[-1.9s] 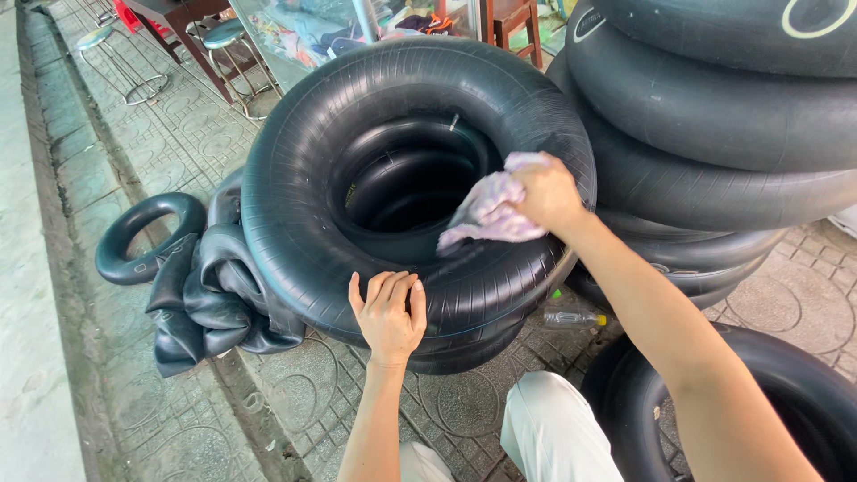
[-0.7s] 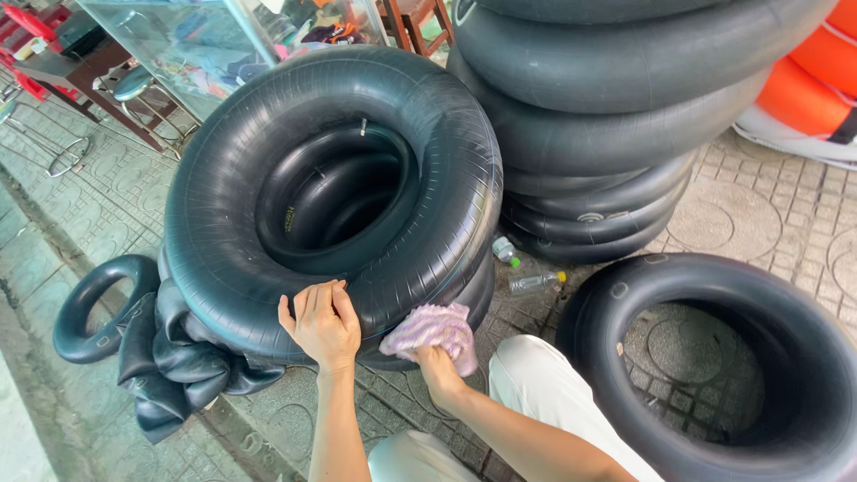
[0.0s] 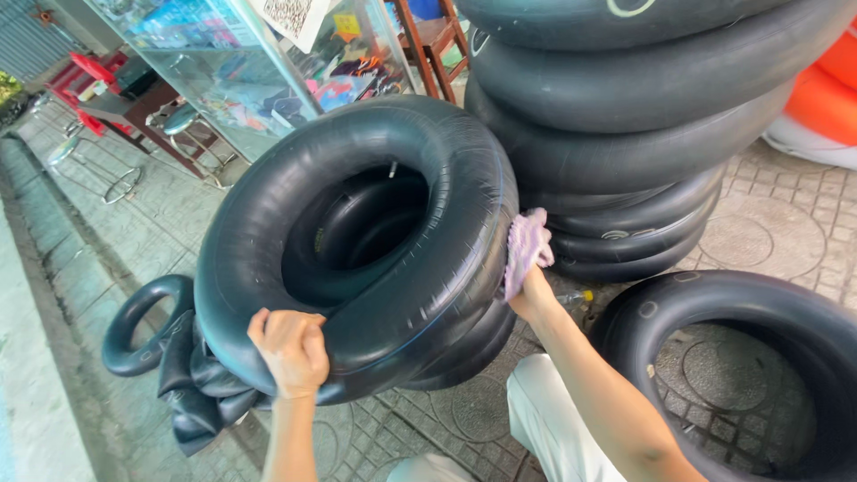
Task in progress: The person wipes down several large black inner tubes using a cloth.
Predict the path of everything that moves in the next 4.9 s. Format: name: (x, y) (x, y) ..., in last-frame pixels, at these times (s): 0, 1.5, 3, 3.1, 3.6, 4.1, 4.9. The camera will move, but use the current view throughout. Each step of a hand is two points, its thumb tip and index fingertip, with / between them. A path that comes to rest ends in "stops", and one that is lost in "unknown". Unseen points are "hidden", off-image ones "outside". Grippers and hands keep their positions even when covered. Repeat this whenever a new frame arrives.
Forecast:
purple and white striped cloth: (526, 250) (428, 258) (381, 292) (376, 296) (430, 200) (460, 177) (531, 189)
large ribbed black inner tube: (359, 244) (329, 236) (332, 234) (328, 227) (337, 243) (314, 217) (287, 134)
left hand: (313, 322)/(319, 322) (403, 304)/(381, 296) (430, 321)/(390, 308) (430, 322)/(387, 303) (253, 336)/(205, 345) (175, 351)/(197, 344) outside
right hand: (524, 244)/(503, 239) (439, 253)/(425, 230) (412, 296)/(415, 289) (410, 300)/(401, 288) (444, 197)/(450, 162) (457, 146)/(452, 132) (431, 132)/(425, 105)

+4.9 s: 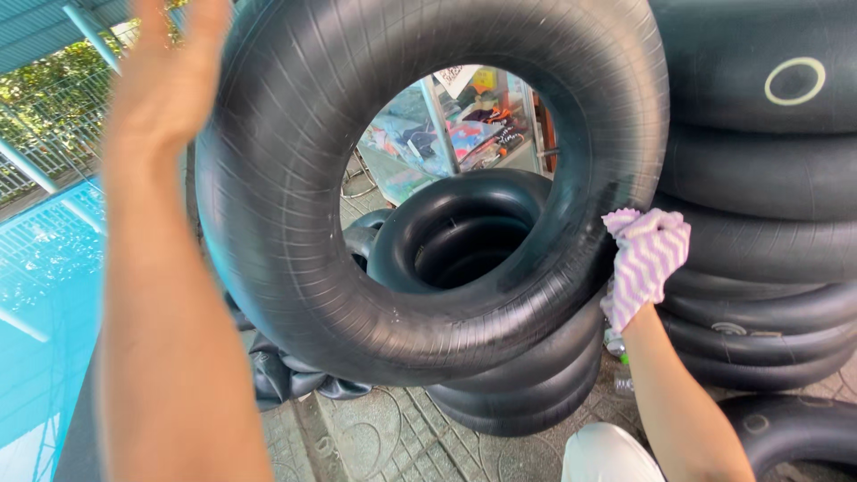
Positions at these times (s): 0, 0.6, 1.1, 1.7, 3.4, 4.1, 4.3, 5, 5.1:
purple and white striped cloth: (645, 257) (426, 141) (479, 312) (497, 314) (561, 172) (613, 256) (769, 156) (583, 109) (625, 139)
large ribbed black inner tube: (439, 167) (463, 174) (472, 187) (477, 197) (496, 198) (470, 201) (469, 207) (440, 214) (441, 216)
left hand: (212, 21)/outside (324, 99)/(247, 25) (342, 133)/(278, 99) (398, 134)/(338, 98) (427, 133)/(372, 58) (352, 147)/(325, 116) (343, 150)/(322, 125) (303, 175)/(290, 172) (311, 173)/(292, 170)
right hand: (554, 186)/(554, 162) (444, 241)/(442, 224) (429, 319)/(421, 299) (506, 290)/(499, 286) (550, 220)/(532, 211) (632, 260)/(640, 244) (767, 157)/(793, 137) (570, 146)/(585, 122) (584, 169)/(595, 153)

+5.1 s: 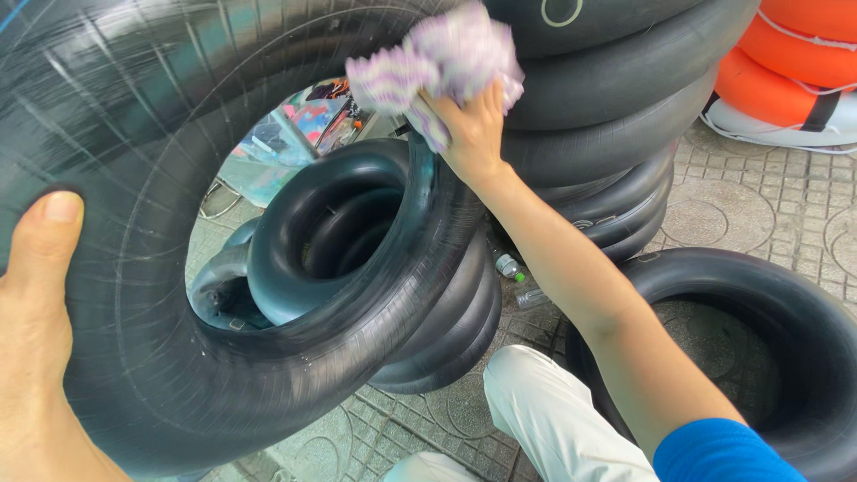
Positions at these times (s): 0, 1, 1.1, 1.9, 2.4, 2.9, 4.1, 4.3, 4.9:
purple and white striped cloth: (442, 67) hidden hidden (462, 233) (819, 261) (679, 303) (621, 302) stops
large ribbed black inner tube: (281, 201) (344, 190) (364, 192) (388, 231) (748, 269) (804, 322) (716, 309) (639, 328) (639, 328)
smooth black inner tube: (351, 230) (351, 230) (351, 230) (351, 230) (351, 230) (351, 230) (351, 230) (351, 230) (322, 233)
left hand: (66, 201)/(48, 203) (229, 196)/(112, 158) (234, 199)/(119, 157) unknown
right hand: (416, 108)/(418, 88) (382, 82)/(345, 75) (339, 135)/(303, 136) (517, 158)/(443, 141) outside (673, 284)/(669, 287) (608, 307)/(613, 300) (606, 315)/(622, 302) (598, 311)/(623, 302)

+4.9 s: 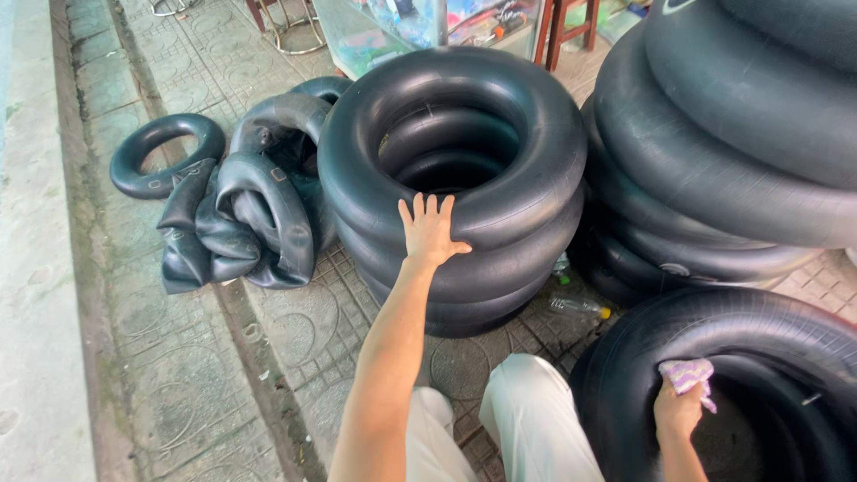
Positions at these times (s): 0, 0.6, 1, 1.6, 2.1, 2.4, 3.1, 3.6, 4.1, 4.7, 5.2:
purple and white striped cloth: (688, 378) (691, 382) (701, 367) (532, 236) (576, 182) (484, 260) (488, 248) (502, 249) (576, 151) (598, 184) (492, 265)
smooth black inner tube: (451, 141) (490, 190) (472, 225) (466, 196) (464, 195) (465, 193) (470, 186) (477, 182) (483, 180) (466, 176) (430, 179)
left hand: (466, 252)/(447, 195) (486, 266)/(463, 202) (482, 358)/(468, 294) (465, 316)/(454, 249) (470, 326)/(459, 256) (468, 331)/(451, 264) (466, 330)/(452, 262) (466, 325)/(454, 258) (467, 323)/(455, 254) (463, 321)/(451, 252) (452, 301)/(441, 241)
right hand: (663, 368)/(694, 372) (668, 375)/(697, 375) (684, 361)/(694, 353) (487, 290)/(490, 240) (552, 227)/(560, 203) (476, 290)/(468, 258) (486, 275)/(474, 248) (486, 286)/(475, 249) (549, 200)/(556, 166) (571, 204)/(601, 177) (473, 314)/(463, 270)

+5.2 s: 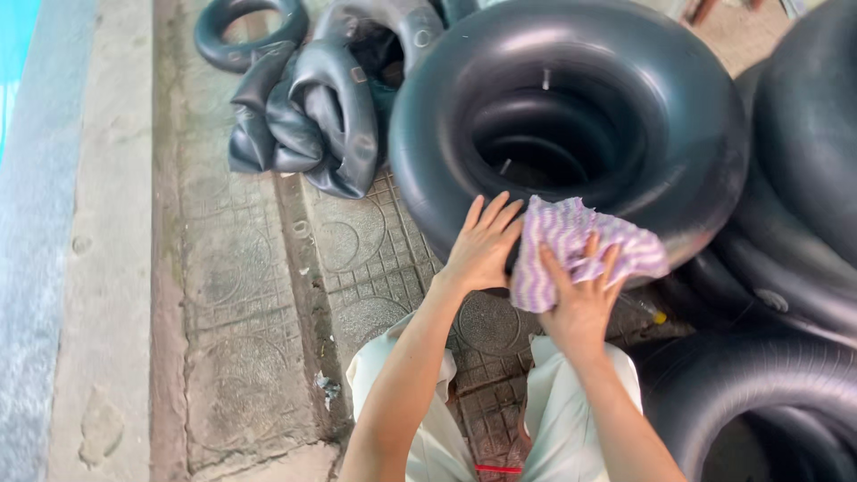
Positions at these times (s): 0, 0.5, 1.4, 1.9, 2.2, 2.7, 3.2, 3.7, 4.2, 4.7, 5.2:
purple and white striped cloth: (578, 250) (575, 241) (459, 252) (413, 179) (475, 230) (450, 131) (483, 233) (363, 150) (452, 263) (379, 134) (480, 239)
smooth black inner tube: (568, 141) (533, 143) (495, 154) (514, 148) (513, 147) (512, 107) (498, 135) (532, 137) (536, 140) (540, 136) (528, 152)
left hand: (520, 276)/(528, 209) (399, 191)/(371, 189) (352, 207)/(387, 189) (357, 205)/(387, 201) (388, 193)/(387, 196) (407, 193)/(379, 174) (337, 228)/(368, 209) (373, 232)/(392, 217) (360, 229)/(398, 211) (358, 231)/(392, 222) (377, 196)/(361, 204)
right hand: (538, 295)/(544, 247) (544, 274)/(550, 234) (490, 298)/(466, 285) (432, 237)/(408, 178) (475, 261)/(466, 200) (434, 162)/(451, 95) (486, 251)/(459, 210) (374, 212)/(348, 175) (483, 308)/(448, 291) (378, 187)/(361, 139) (495, 264)/(474, 229)

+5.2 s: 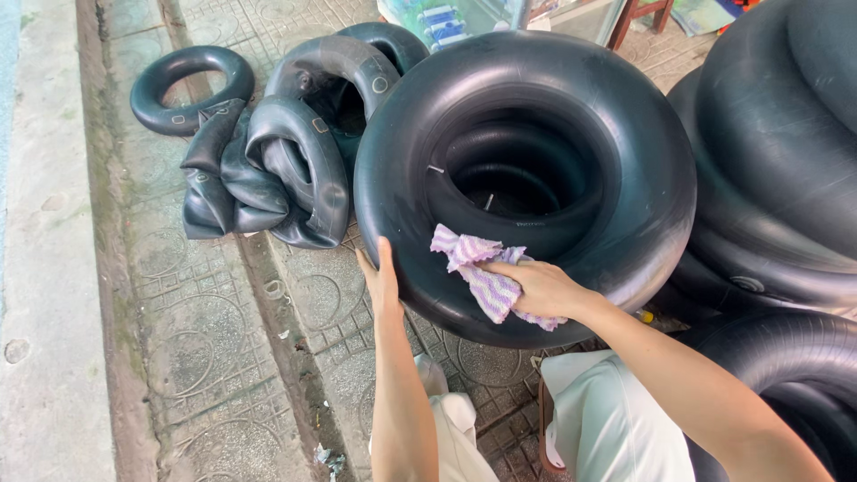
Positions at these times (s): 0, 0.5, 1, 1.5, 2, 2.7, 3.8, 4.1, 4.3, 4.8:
purple and white striped cloth: (489, 272) (444, 213) (547, 231) (485, 234) (447, 253) (410, 153) (427, 80) (372, 231) (374, 167) (503, 59)
smooth black inner tube: (525, 185) (535, 187) (541, 174) (543, 165) (547, 164) (544, 169) (563, 196) (558, 199) (554, 208) (550, 211)
left hand: (381, 239)/(360, 247) (413, 255)/(380, 254) (419, 265)/(429, 273) (397, 225)/(387, 224) (379, 237)/(397, 218) (388, 233)/(391, 230) (376, 252)/(385, 248) (376, 257)/(385, 249) (373, 259)/(383, 255) (371, 257)/(377, 257)
right hand: (507, 295)/(481, 262) (434, 222)/(443, 182) (537, 244)/(523, 215) (506, 271)/(468, 220) (474, 304)/(439, 279) (395, 188)/(406, 141) (402, 143)/(404, 100) (376, 258)/(370, 235) (386, 204)/(380, 172) (470, 98)/(484, 54)

